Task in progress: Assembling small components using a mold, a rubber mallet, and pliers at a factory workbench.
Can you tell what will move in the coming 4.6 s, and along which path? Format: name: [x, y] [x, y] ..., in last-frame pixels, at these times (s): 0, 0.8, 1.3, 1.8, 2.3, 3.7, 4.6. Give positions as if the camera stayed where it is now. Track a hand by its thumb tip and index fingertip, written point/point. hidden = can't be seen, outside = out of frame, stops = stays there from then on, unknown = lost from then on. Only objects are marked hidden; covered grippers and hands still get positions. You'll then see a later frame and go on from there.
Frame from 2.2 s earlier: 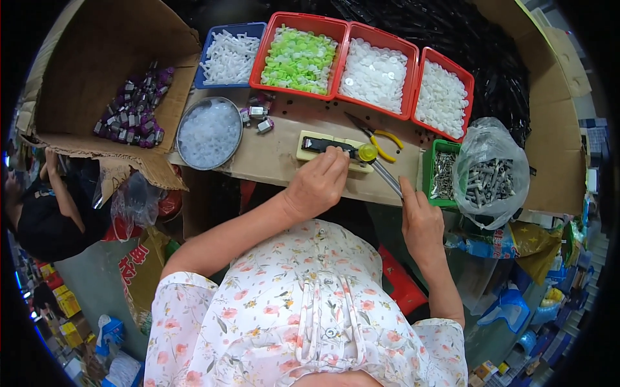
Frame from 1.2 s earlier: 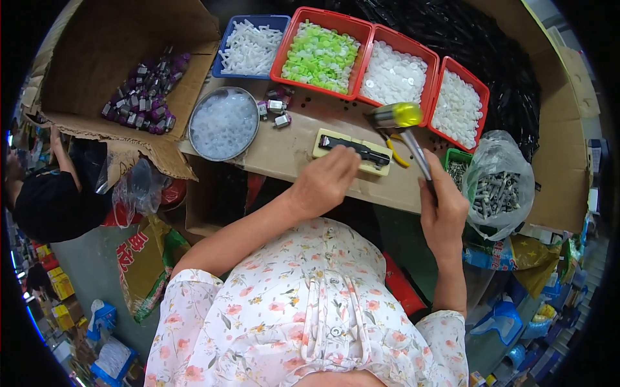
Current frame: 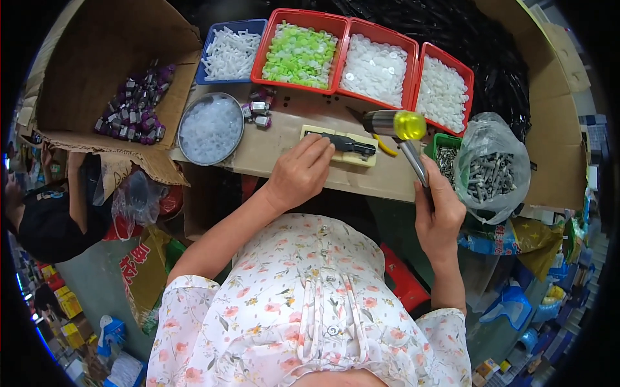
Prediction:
yellow-faced rubber mallet: [418, 166] [415, 183] [399, 171] [407, 77] [394, 90] stops
yellow-handled pliers: [378, 138] [378, 138] [378, 138] [378, 138] [378, 133] [379, 191] [383, 138]
black plastic housing: [340, 143] [342, 147] [341, 145] [351, 148] [322, 130] [314, 197] hidden
left hand: [322, 161]/[332, 146] [333, 162]/[340, 148] [334, 162]/[340, 149] [349, 154]/[352, 137] [327, 118]/[339, 110] [335, 173]/[340, 195] [278, 61]/[284, 54]
right hand: [418, 185]/[417, 159] [428, 202]/[426, 178] [419, 186]/[414, 162] [414, 87]/[415, 73] [384, 151]/[387, 133] [389, 197]/[387, 191] [391, 157]/[389, 138]

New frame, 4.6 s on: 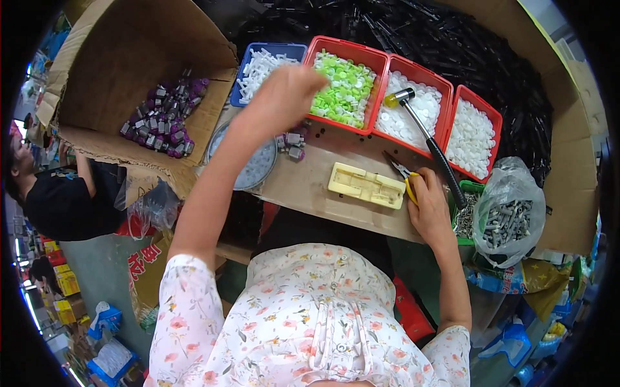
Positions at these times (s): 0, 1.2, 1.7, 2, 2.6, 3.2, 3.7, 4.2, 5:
black plastic housing: hidden [376, 167] [364, 183] [361, 183] [382, 189] [382, 189] [382, 189] [382, 189] [358, 184]
small purple and silver motor: [295, 153] [295, 153] [295, 153] [295, 153] [295, 153] [312, 154] [319, 155] [346, 201] [345, 180]
left hand: [312, 93]/[318, 85] [372, 202]/[387, 194] [347, 195]/[350, 183] [343, 194]/[346, 183] [311, 195]/[312, 184] [301, 163]/[301, 153] [316, 152]/[324, 139] [347, 194]/[360, 167] [338, 192]/[342, 177]
right hand: [414, 197]/[414, 178] [383, 175]/[373, 165] [377, 185]/[377, 175] [373, 184]/[375, 178] [322, 166]/[321, 156] [319, 163]/[326, 153] [320, 169]/[330, 160] [350, 206]/[349, 187] [350, 186]/[352, 174]

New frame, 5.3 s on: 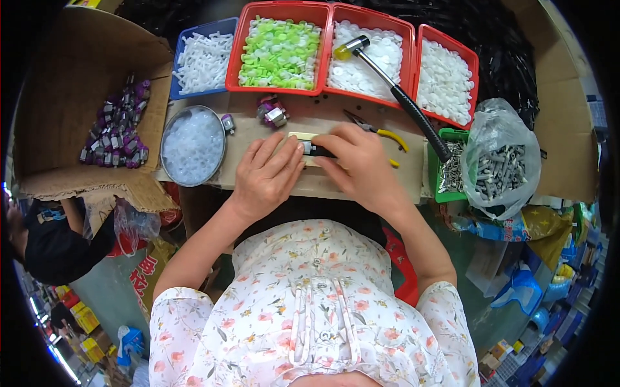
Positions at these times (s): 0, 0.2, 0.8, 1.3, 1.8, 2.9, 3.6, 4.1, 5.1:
black plastic housing: [322, 150] [337, 150] stops
small green plastic gear: hidden hidden hidden hidden [289, 67] [336, 105] [336, 117] [337, 126] [347, 137]
thin metal pin: hidden hidden hidden hidden [422, 143] [340, 109] [374, 117] [348, 134] [349, 140]
left hand: [298, 164]/[298, 147] [303, 160]/[303, 147] [285, 70]/[288, 63] [277, 69]/[285, 60] [289, 67]/[297, 54] [328, 99]/[336, 97] [326, 129]/[318, 121] [330, 121]/[333, 123] [333, 134]/[340, 137]
right hand: [329, 159]/[327, 144] [435, 162]/[435, 156] [452, 165]/[456, 164] [457, 166]/[460, 165] [421, 149]/[425, 144] [347, 112]/[349, 105] [383, 124]/[387, 120] [357, 141]/[362, 136] [356, 147]/[362, 139]

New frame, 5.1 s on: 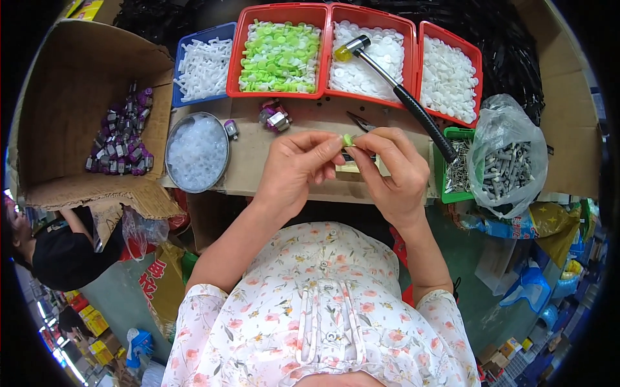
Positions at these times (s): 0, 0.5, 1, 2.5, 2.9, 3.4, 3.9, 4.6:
small green plastic gear: [347, 140] [333, 164] [325, 153] hidden [322, 152] stops
thin metal pin: [350, 143] [335, 164] [326, 155] hidden hidden hidden hidden hidden
thin metal pin: hidden hidden hidden hidden hidden hidden [460, 146] [413, 135]
left hand: [333, 137]/[340, 140] [335, 179]/[337, 151] [317, 171]/[312, 145] [327, 163]/[323, 148] [341, 65]/[341, 62] [336, 67]/[338, 70] [334, 76]/[338, 73] [350, 74]/[349, 70]
right hand: [357, 149]/[362, 141] [345, 166]/[344, 158] [340, 154]/[337, 146] [443, 147]/[448, 141] [457, 166]/[460, 158] [460, 162]/[462, 159] [464, 150]/[467, 146] [419, 140]/[422, 134]

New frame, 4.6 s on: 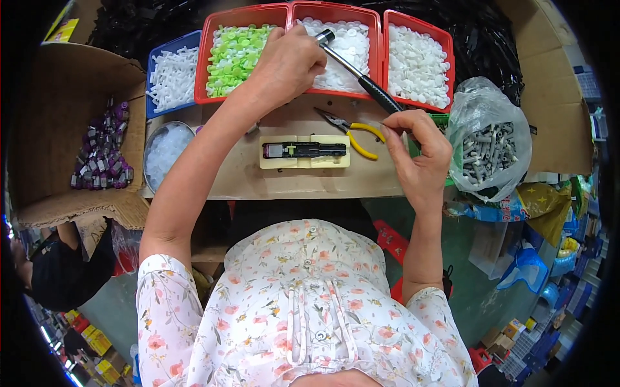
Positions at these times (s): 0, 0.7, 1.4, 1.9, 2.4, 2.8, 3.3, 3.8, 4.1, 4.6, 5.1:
small white plastic gear: hidden [324, 108] [319, 114] [318, 121] [317, 149] [308, 139] [307, 148] [301, 152] [303, 154] [303, 151] hidden
thin metal pin: [382, 124] [328, 113] [324, 118] [319, 123] [318, 150] [311, 141] [309, 146] [302, 153] hidden hidden hidden
left hand: [317, 69]/[316, 65] [313, 114]/[311, 108] [312, 120]/[313, 112] [310, 130]/[312, 124] [308, 147]/[315, 141] [294, 135]/[300, 128] [310, 159]/[309, 134] [293, 168]/[290, 149] [299, 177]/[300, 160] [293, 176]/[300, 162] [295, 173]/[299, 160]
right hand: [389, 129]/[392, 122] [338, 120]/[338, 113] [336, 126]/[335, 119] [329, 128]/[330, 121] [326, 152]/[327, 143] [318, 146]/[321, 133] [318, 150]/[317, 143] [312, 157]/[312, 148] stops

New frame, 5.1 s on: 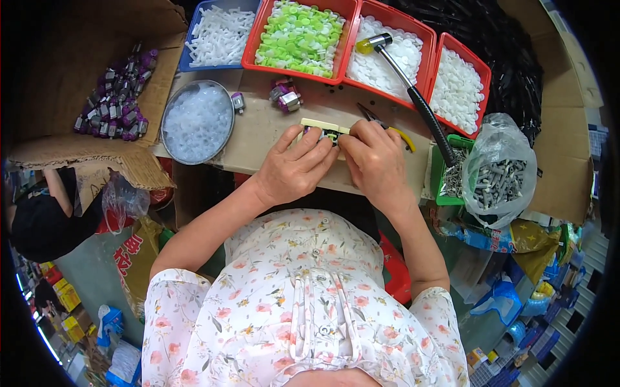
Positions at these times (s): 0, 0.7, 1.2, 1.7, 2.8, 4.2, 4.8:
small white plastic gear: hidden hidden hidden hidden hidden [413, 117] [401, 128]
left hand: [325, 162]/[331, 150] [329, 161]/[333, 143] [331, 160]/[332, 141] [431, 120]/[439, 112] [440, 123]/[446, 115] [407, 116]/[409, 108] [390, 120]/[395, 122]
right hand: [347, 150]/[345, 144] [451, 172]/[453, 164] [461, 172]/[464, 166] [453, 174]/[455, 171] [445, 170]/[449, 169] [417, 133]/[425, 131] [413, 138]/[418, 130]

